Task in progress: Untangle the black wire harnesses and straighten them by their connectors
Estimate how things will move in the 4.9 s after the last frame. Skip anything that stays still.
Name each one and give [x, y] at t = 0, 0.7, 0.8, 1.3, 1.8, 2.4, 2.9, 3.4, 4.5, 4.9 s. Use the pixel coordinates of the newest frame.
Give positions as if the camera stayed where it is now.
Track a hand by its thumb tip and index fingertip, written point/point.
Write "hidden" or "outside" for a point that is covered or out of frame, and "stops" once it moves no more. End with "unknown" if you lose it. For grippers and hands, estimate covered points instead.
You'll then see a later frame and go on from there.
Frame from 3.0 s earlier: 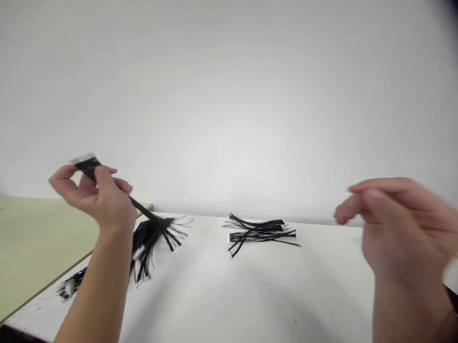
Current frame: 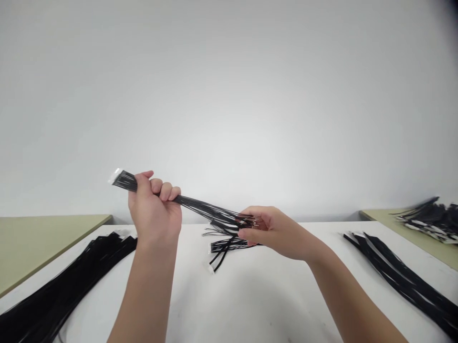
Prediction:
black wire harness with white connectors: [188, 202] [197, 207] [203, 205] [230, 209] [242, 210] [245, 214] [250, 219] [244, 212] [251, 216] [244, 222]
left hand: [145, 173]/[151, 176] [157, 174]/[162, 178] [169, 170]/[175, 174] [212, 179]/[219, 181] [225, 186]/[234, 187] [229, 183]/[249, 196] [235, 185]/[244, 196] [228, 181]/[230, 190] [234, 186]/[240, 200] [240, 189]/[249, 196]
right hand: [242, 235]/[239, 234] [259, 224]/[251, 215] [265, 218]/[258, 208] [301, 187]/[300, 178] [347, 163]/[347, 159] [391, 155]/[378, 175] [453, 175]/[406, 200] unknown

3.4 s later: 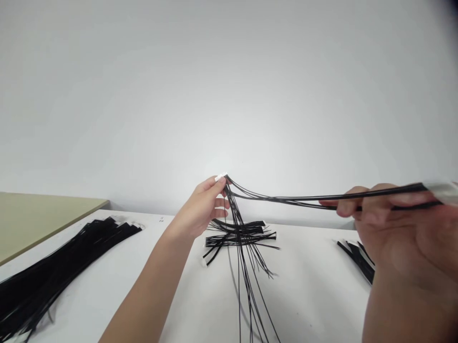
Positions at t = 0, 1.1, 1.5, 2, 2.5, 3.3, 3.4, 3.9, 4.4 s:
black wire harness with white connectors: [243, 210] [251, 214] [242, 220] [245, 224] [245, 226] [246, 230] [246, 230] [245, 230] [241, 227]
left hand: [230, 177]/[231, 186] [235, 183]/[240, 197] [241, 187]/[249, 194] [242, 190]/[251, 195] [245, 196]/[253, 217] [249, 198]/[255, 214] [249, 198]/[258, 210] [243, 190]/[253, 199] [245, 190]/[253, 195]

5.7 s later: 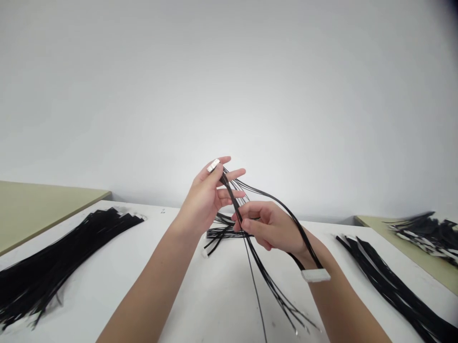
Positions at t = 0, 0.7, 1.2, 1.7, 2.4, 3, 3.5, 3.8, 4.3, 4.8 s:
black wire harness with white connectors: [245, 214] [252, 205] [267, 216] [270, 214] [234, 201] [234, 200] [223, 199] [227, 203] [212, 195] [200, 192]
left hand: [224, 163]/[230, 160] [222, 160]/[230, 157] [272, 208]/[270, 184] [289, 233]/[296, 203] [226, 170]/[233, 169] [223, 168]/[237, 168] [207, 160]/[224, 153] [213, 164]/[228, 156] [195, 158]/[208, 149] [181, 160]/[194, 151]
right hand: [238, 223]/[237, 225] [250, 204]/[248, 213] unknown

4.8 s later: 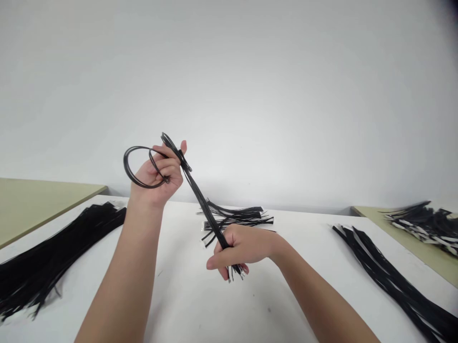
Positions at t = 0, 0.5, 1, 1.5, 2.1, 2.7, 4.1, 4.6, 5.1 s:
black wire harness with white connectors: [190, 183] [190, 185] [199, 186] [235, 209] [242, 222] [253, 233] [250, 213] [248, 204] [247, 209]
left hand: [170, 150]/[184, 141] [171, 152]/[186, 144] [172, 143]/[191, 140] [244, 173]/[247, 168] [245, 191]/[247, 200] [236, 182]/[247, 201] [231, 162]/[233, 178] [228, 162]/[229, 179] [233, 165]/[238, 182]
right hand: [207, 268]/[227, 281] [210, 289]/[226, 318] [236, 237]/[240, 244] [248, 195]/[248, 195] [270, 181]/[265, 187] [262, 181]/[254, 191] [253, 196]/[254, 190] [282, 171]/[280, 186] [290, 162]/[285, 175]

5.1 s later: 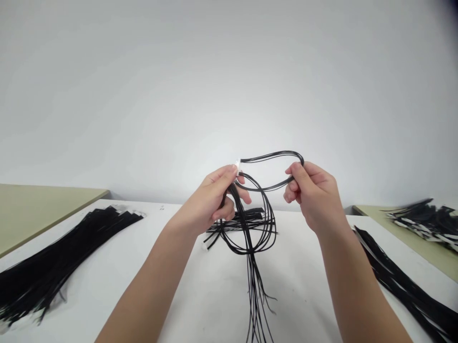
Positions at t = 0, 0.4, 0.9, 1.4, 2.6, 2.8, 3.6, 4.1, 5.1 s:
black wire harness with white connectors: [252, 210] [249, 201] [259, 206] [242, 266] [256, 283] [256, 284] [249, 282] [242, 276] [238, 264]
left hand: [238, 168]/[242, 184] [226, 158]/[236, 172] [236, 164]/[248, 175] [227, 220]/[234, 231] [236, 237]/[241, 250] [237, 238]/[242, 251] [236, 238]/[242, 254] [237, 239]/[240, 255] [229, 238]/[233, 241]
right hand: [293, 163]/[288, 176] [264, 186]/[262, 185] [246, 193]/[240, 201] [233, 253]/[228, 262] [242, 251]/[238, 260] [241, 252]/[240, 261] [239, 254]/[239, 268] [240, 252]/[238, 261] [266, 236]/[258, 230]

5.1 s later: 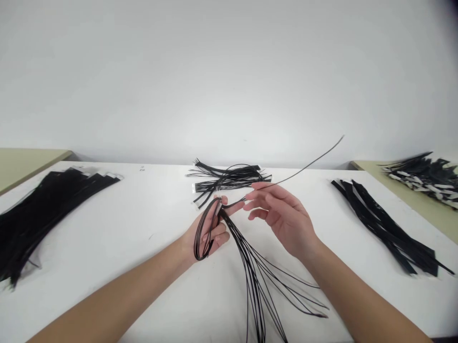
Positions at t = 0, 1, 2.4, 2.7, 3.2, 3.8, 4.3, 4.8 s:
black wire harness with white connectors: [230, 229] [236, 244] [237, 246] [238, 247] [238, 255] [236, 257] [238, 240] [238, 241]
left hand: [219, 200]/[224, 203] [224, 202]/[229, 214] [225, 204]/[232, 217] [226, 204]/[232, 219] [228, 209]/[236, 227] [231, 207]/[238, 229] [219, 198]/[231, 211] [220, 198]/[230, 208]
right hand: [266, 198]/[257, 190] [252, 209]/[253, 215] [252, 205]/[255, 216] [251, 208]/[253, 217] [247, 213]/[242, 214] [247, 213]/[242, 217] [239, 223]/[242, 229] [236, 225]/[237, 233]

